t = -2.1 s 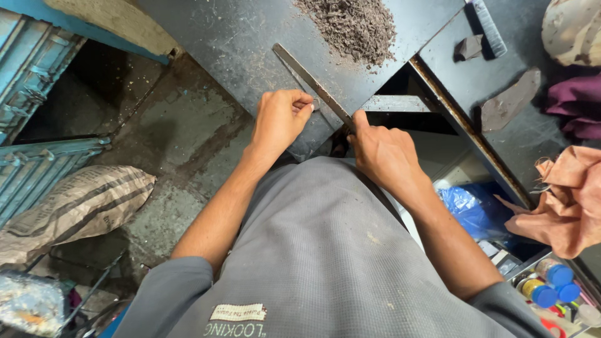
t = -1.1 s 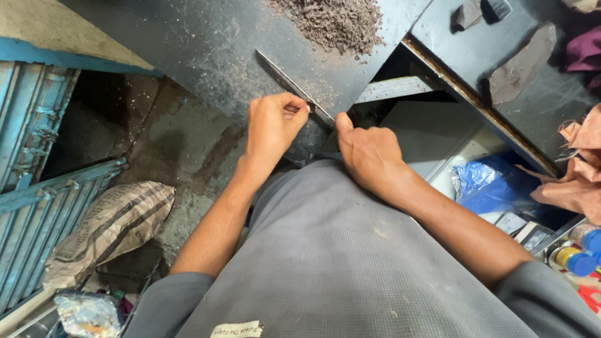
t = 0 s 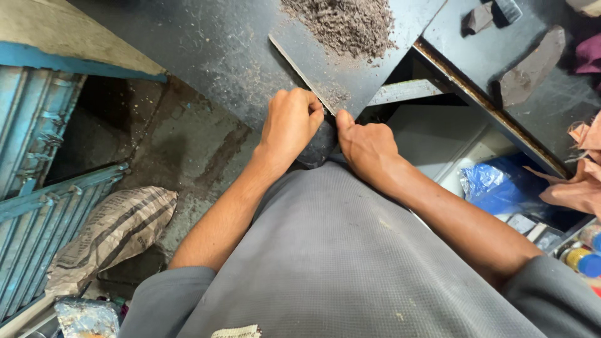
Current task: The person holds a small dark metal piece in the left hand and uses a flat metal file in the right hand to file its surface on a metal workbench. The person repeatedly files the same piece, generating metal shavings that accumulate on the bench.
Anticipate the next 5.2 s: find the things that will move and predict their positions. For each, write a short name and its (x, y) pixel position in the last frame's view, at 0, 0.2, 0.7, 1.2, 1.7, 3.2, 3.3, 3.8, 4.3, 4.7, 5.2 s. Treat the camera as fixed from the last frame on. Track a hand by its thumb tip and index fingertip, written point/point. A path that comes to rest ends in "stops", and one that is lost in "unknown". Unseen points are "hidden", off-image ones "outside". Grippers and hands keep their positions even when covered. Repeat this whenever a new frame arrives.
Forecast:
long flat metal blade (file or knife): (305, 80) (311, 91) (309, 84) (316, 90) (315, 92) (307, 89) (305, 88) (321, 85) (305, 93) (310, 96) (307, 90)
small dark piece: (318, 105) (317, 105) (315, 104) (324, 111) (320, 113) hidden hidden (312, 111) (321, 118) (323, 120) (332, 122)
left hand: (319, 109)/(317, 107) (319, 107)/(318, 107) (322, 107)/(319, 104) (328, 116)/(320, 109) (326, 118)/(316, 106) (314, 111)/(317, 108) (311, 109)/(314, 107) (316, 119)/(308, 105) (326, 126)/(320, 113) (321, 121)/(318, 116) (324, 123)/(324, 123)
right hand: (350, 134)/(352, 127) (356, 141)/(359, 134) (352, 137)/(355, 130) (358, 155)/(360, 131) (358, 152)/(360, 134) (356, 149)/(355, 131) (352, 147)/(351, 132) (368, 140)/(370, 125) (359, 147)/(357, 132) (362, 147)/(360, 131) (356, 141)/(358, 133)

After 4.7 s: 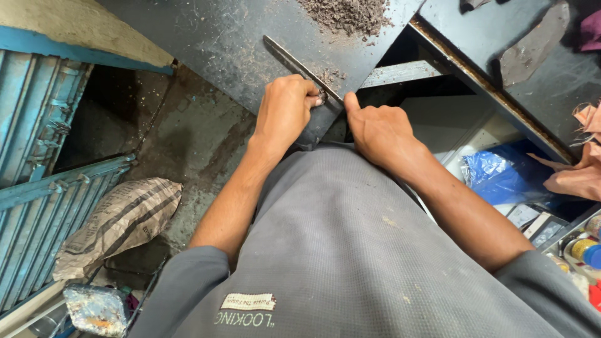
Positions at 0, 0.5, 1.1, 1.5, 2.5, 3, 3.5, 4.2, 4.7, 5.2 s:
long flat metal blade (file or knife): (307, 73) (304, 67) (302, 70) (299, 65) (305, 71) (298, 61) (305, 67) (302, 58) (316, 55) (314, 70)
right hand: (360, 124)/(358, 107) (355, 118)/(356, 110) (350, 118)/(353, 110) (348, 113)/(349, 102) (352, 121)/(354, 111) (347, 108)/(350, 97) (354, 115)/(357, 108) (353, 120)/(352, 94) (354, 113)/(363, 89) (355, 128)/(363, 103)

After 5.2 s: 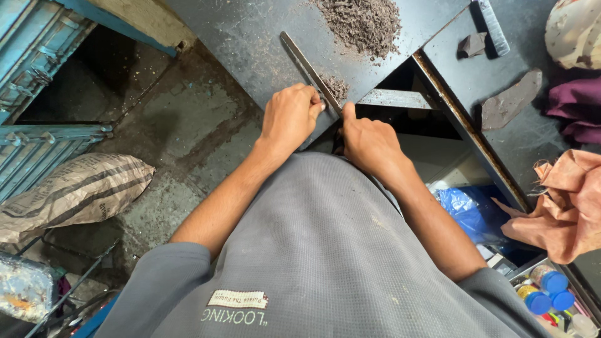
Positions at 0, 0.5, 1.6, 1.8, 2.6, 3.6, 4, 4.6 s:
right hand: (342, 139)/(353, 117) (349, 131)/(358, 118) (355, 132)/(355, 118) (353, 130)/(353, 119) (349, 126)/(351, 117) (354, 130)/(354, 118) (357, 134)/(357, 121) (350, 128)/(352, 115)

